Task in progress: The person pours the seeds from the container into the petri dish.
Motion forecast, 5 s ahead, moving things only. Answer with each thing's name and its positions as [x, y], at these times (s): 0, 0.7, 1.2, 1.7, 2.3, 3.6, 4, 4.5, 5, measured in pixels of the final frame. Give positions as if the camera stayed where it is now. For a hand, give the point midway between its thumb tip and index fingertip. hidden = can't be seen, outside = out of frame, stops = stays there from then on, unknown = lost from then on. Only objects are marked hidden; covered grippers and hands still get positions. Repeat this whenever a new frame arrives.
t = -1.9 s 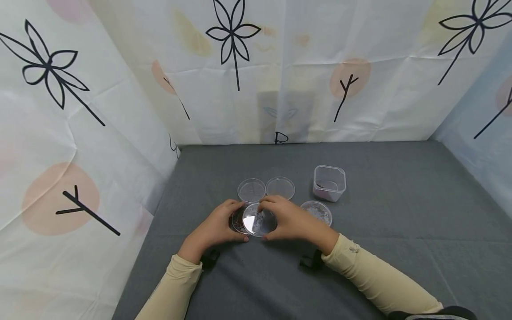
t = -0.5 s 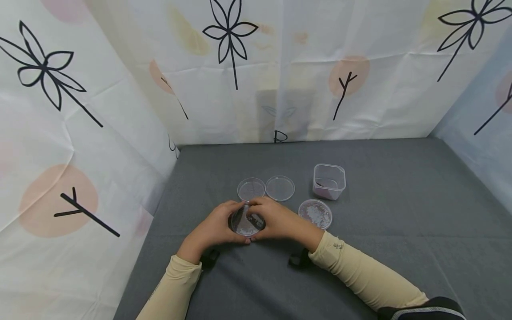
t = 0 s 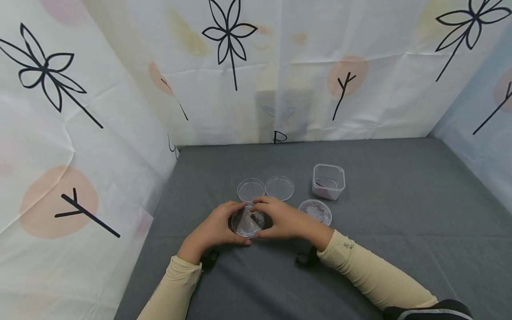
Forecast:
clear plastic seed container: [329, 181] [329, 181] [329, 181] [329, 181] [330, 182] [320, 177] [302, 174] [273, 176] [264, 176]
left hand: [248, 223] [248, 218] [246, 207] [246, 194] stops
right hand: [251, 224] [292, 192] [314, 187] [322, 184] [331, 179] [323, 175] [303, 175] [273, 176] [263, 172]

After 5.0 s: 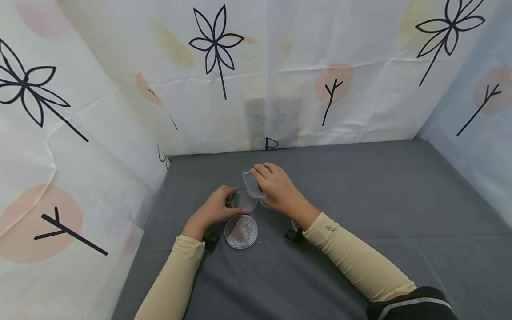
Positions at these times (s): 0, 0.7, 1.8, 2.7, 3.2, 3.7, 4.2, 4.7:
clear plastic seed container: [255, 183] [253, 184] [253, 184] [278, 173] [308, 173] [324, 177] stops
right hand: [254, 179] [245, 184] [245, 185] [278, 172] [310, 172] [326, 175] [329, 177] [323, 174]

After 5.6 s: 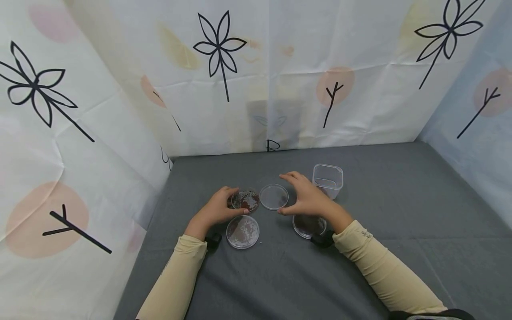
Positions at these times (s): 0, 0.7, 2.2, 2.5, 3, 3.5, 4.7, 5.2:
clear petri dish lid: [274, 196] [273, 197] [273, 195] [274, 194] [275, 191] [280, 185] [265, 200] [257, 201]
right hand: [277, 194] [271, 196] [274, 194] [274, 194] [272, 188] [272, 184] [260, 204] [254, 204]

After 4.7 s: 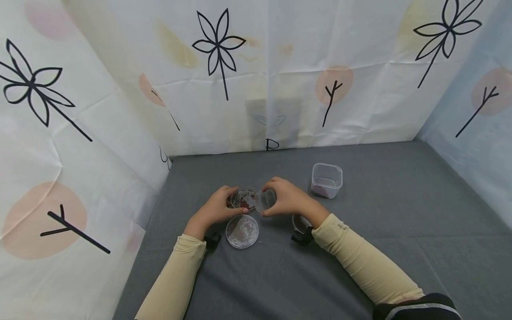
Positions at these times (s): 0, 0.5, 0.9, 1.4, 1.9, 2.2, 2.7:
clear petri dish lid: [265, 199] [257, 200] [251, 200] [245, 199] stops
right hand: [260, 204] [254, 203] [248, 204] [242, 203] stops

